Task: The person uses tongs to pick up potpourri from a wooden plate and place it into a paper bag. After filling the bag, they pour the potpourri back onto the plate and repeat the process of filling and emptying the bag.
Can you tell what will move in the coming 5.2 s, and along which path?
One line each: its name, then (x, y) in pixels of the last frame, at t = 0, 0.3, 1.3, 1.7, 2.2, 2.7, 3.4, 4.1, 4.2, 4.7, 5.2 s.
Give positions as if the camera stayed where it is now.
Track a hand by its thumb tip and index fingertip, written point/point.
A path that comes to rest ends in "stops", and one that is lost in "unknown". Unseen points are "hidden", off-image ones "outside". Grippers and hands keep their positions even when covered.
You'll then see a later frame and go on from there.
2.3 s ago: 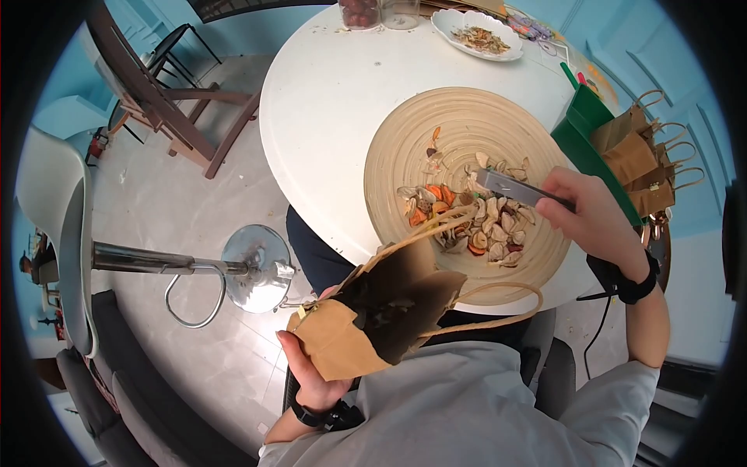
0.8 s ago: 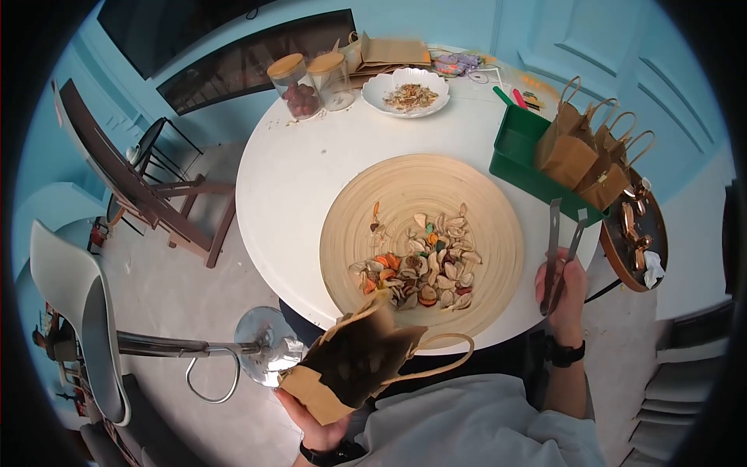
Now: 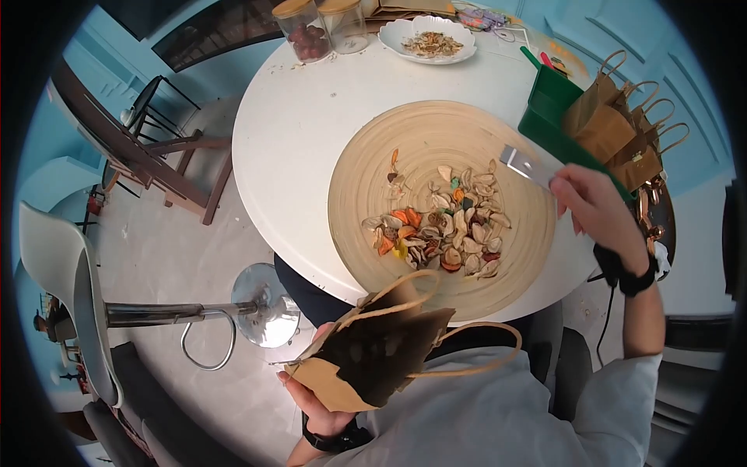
metal tongs: (537, 173) (528, 162) (492, 239) (491, 157) (488, 168) (518, 171) (524, 199) (526, 187) (528, 187) (517, 190) (522, 179)
right hand: (561, 180)/(559, 195) (544, 166)/(558, 186) (519, 238)/(530, 242) (508, 164)/(524, 174) (508, 175)/(530, 186) (535, 193)/(545, 178) (543, 214)/(549, 194) (546, 202)/(555, 181) (547, 196)/(557, 186) (528, 189)/(547, 207) (537, 184)/(553, 201)

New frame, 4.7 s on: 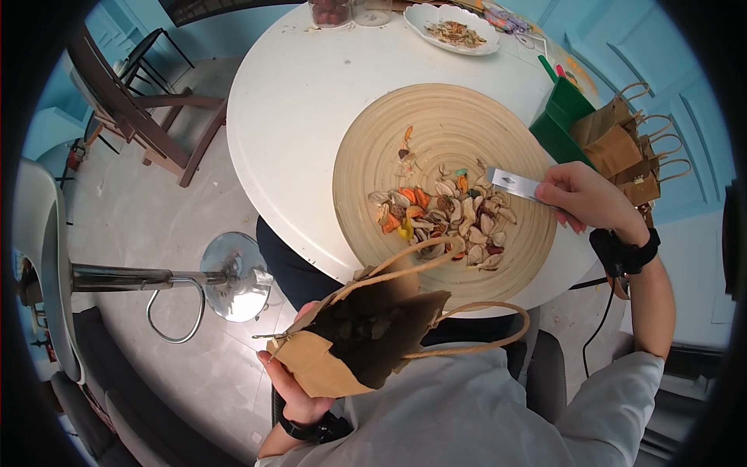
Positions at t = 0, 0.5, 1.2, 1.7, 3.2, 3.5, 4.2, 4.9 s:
metal tongs: (528, 188) (536, 178) (512, 176) (512, 185) (512, 182) (511, 183) (504, 185) (504, 192)
right hand: (539, 189)/(554, 209) (550, 186)/(562, 204) (529, 187)/(545, 204) (527, 196)/(542, 192) (521, 187)/(536, 199) (521, 186)/(535, 200) (517, 193)/(530, 207) (525, 208)/(537, 204)

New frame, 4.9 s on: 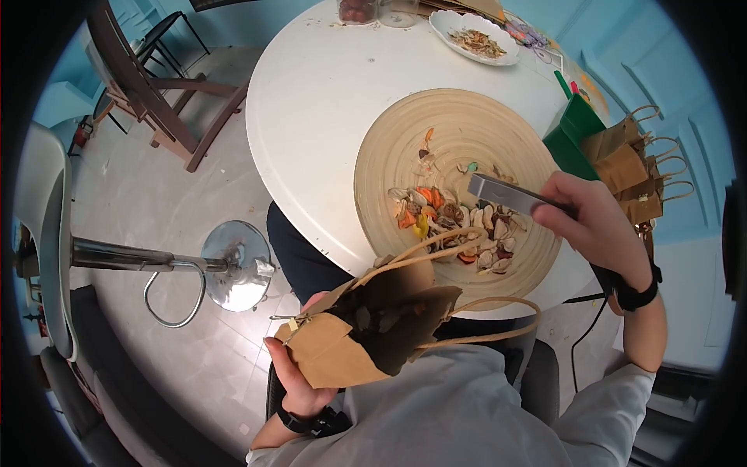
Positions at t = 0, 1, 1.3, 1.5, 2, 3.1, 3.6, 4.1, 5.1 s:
metal tongs: (519, 198) (503, 194) (483, 205) (493, 204) (507, 231) (509, 262) (478, 206) (492, 197) (449, 188)
right hand: (538, 215)/(549, 212) (519, 216)/(534, 206) (498, 222)/(512, 211) (508, 218)/(523, 211) (533, 246)/(539, 249) (532, 267)/(536, 268) (493, 222)/(511, 206) (511, 215)/(521, 203) (475, 209)/(488, 186)

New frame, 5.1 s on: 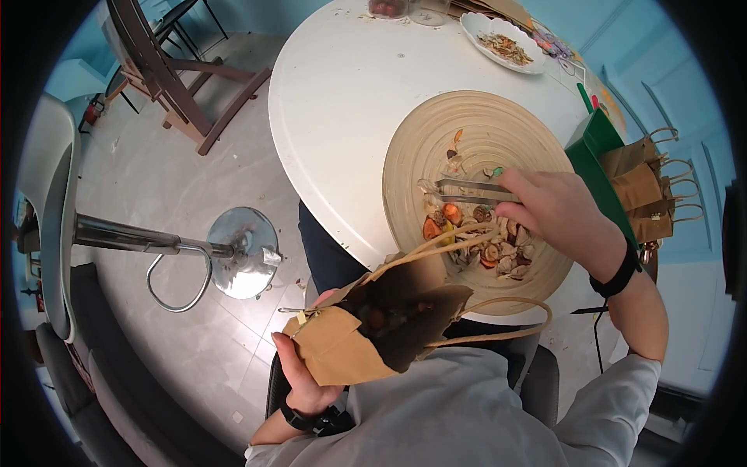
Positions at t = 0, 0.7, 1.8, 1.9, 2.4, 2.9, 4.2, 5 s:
brown paper bag with binder clips: (378, 321) (376, 323) (389, 335) (394, 343) (393, 342) (403, 337) (384, 307) (390, 318)
metal tongs: (479, 191) (480, 189) (595, 257) (597, 259) (596, 256) (596, 256) (544, 222) (520, 215)
left hand: (263, 332)/(331, 293) (261, 334)/(327, 296) (274, 323)/(346, 295) (276, 323)/(355, 294) (299, 317)/(377, 304) (315, 318)/(378, 306) (283, 334)/(339, 295) (283, 336)/(337, 299)
right hand: (502, 214)/(516, 193) (499, 212)/(511, 191) (611, 264)/(583, 243) (612, 264)/(586, 248) (609, 268)/(595, 239) (609, 269)/(613, 241) (553, 241)/(563, 209) (540, 233)/(541, 204)

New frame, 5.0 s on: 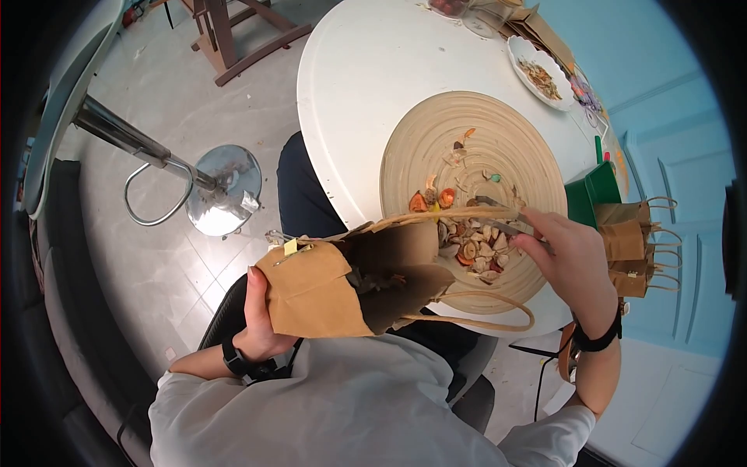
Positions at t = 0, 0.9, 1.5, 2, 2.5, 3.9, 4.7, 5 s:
metal tongs: (508, 219) (533, 216) (507, 201) (513, 211) (483, 205) (489, 212) (520, 184) (523, 177)
right hand: (522, 242)/(531, 215) (535, 256)/(540, 219) (518, 216)/(517, 206) (518, 239)/(519, 218) (493, 218)/(501, 213) (499, 225)/(511, 222) (528, 202)/(540, 189) (527, 196)/(540, 181)

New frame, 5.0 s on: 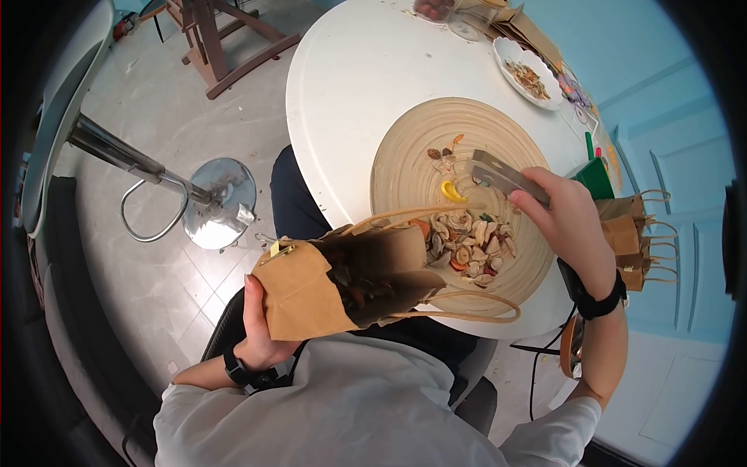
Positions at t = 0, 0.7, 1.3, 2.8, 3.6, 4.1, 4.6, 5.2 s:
brown paper bag with binder clips: (345, 283) hidden hidden hidden (333, 293) (326, 297) (330, 295) (340, 315)
metal tongs: (511, 180) (519, 204) (503, 205) (482, 222) (478, 242) (474, 245) (496, 236) (503, 281)
right hand: (516, 198)/(529, 183) (530, 228)/(529, 202) (513, 225)/(521, 203) (494, 238)/(499, 233) (483, 273)/(501, 236) (484, 269)/(499, 250) (505, 253)/(513, 243) (506, 308)/(519, 272)

